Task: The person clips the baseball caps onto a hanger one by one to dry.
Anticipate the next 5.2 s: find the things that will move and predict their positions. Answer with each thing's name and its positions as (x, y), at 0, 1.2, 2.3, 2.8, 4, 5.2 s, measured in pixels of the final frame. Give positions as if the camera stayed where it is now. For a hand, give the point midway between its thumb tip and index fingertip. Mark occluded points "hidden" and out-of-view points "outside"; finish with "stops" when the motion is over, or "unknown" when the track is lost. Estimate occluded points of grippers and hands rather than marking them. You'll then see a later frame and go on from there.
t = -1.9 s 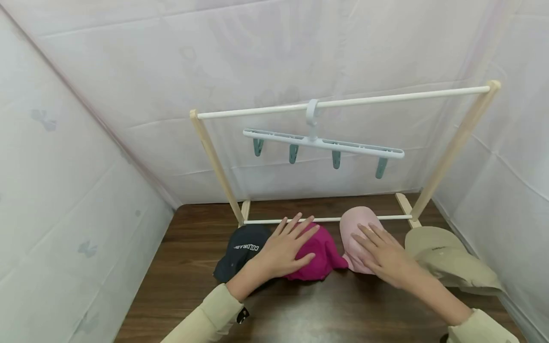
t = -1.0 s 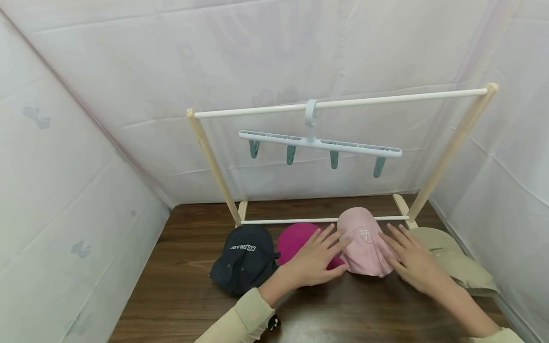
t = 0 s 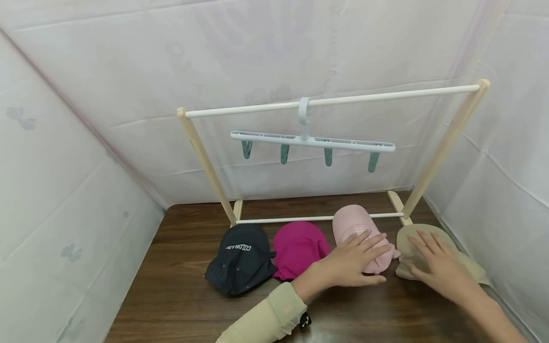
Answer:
left hand: (383, 264) (419, 264) (427, 262) (428, 259) (418, 261) (416, 263)
right hand: (404, 251) (438, 264) (445, 261) (443, 260) (439, 258) (439, 256)

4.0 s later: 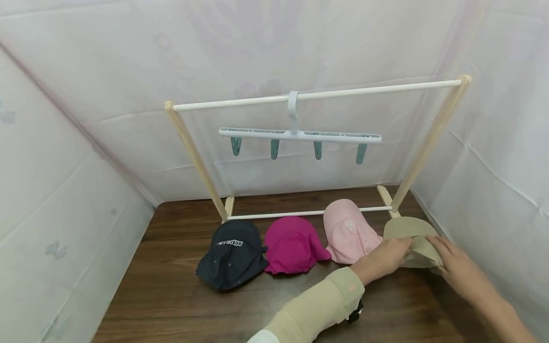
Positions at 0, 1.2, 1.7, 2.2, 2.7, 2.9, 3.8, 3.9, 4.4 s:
beige baseball cap: (413, 242) (415, 241) (415, 240) (417, 226) (415, 222) (415, 226) (396, 225) (392, 225) (376, 216)
left hand: (406, 253) (404, 255) (406, 246) (414, 229) (402, 216) (395, 212) (372, 201) (367, 198) (350, 191)
right hand: (425, 249) (425, 248) (426, 236) (429, 219) (420, 213) (416, 212) (395, 207) (393, 206) (386, 199)

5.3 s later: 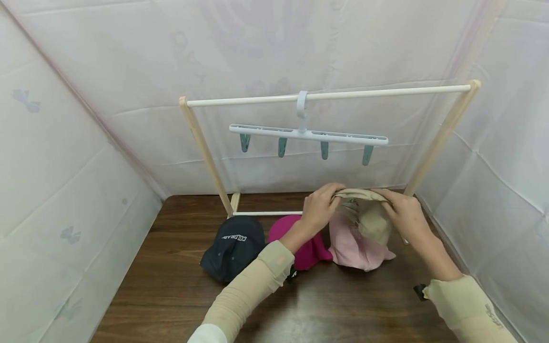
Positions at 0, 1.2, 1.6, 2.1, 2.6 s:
beige baseball cap: (365, 212) (353, 201) (352, 196) stops
left hand: (336, 191) (333, 178) (331, 173) (340, 174) (337, 166)
right hand: (371, 195) (352, 185) (357, 180) (359, 175) (360, 164)

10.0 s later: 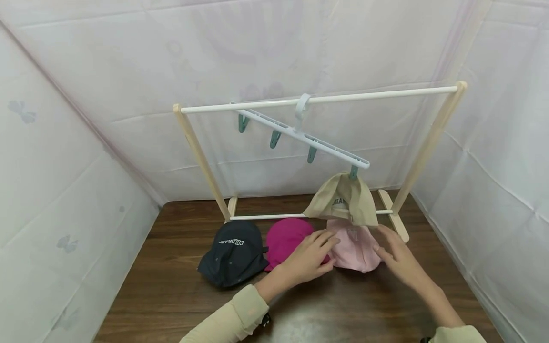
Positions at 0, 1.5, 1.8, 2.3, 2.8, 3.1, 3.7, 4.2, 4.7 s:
left hand: (331, 251) (343, 264) (343, 261) (343, 258) (344, 254) (347, 251) (346, 244) (345, 240) (340, 234)
right hand: (370, 237) (357, 261) (355, 260) (355, 256) (355, 252) (358, 248) (358, 243) (358, 240) (355, 238)

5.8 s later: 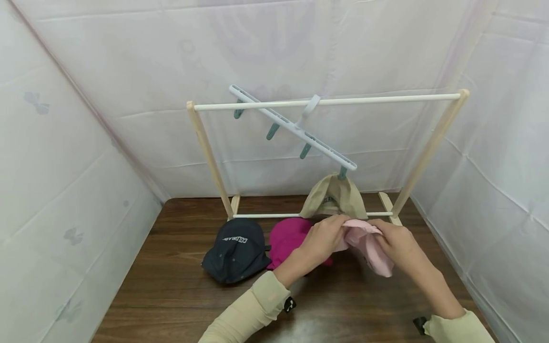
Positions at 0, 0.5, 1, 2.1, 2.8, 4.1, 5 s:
light pink baseball cap: (365, 242) (361, 237) (355, 233) (334, 219) (316, 214) (295, 205) (289, 199)
left hand: (341, 224) (337, 221) (329, 216) (309, 204) (291, 198) (277, 193) (275, 185)
right hand: (365, 230) (364, 223) (357, 219) (335, 205) (315, 201) (294, 190) (287, 184)

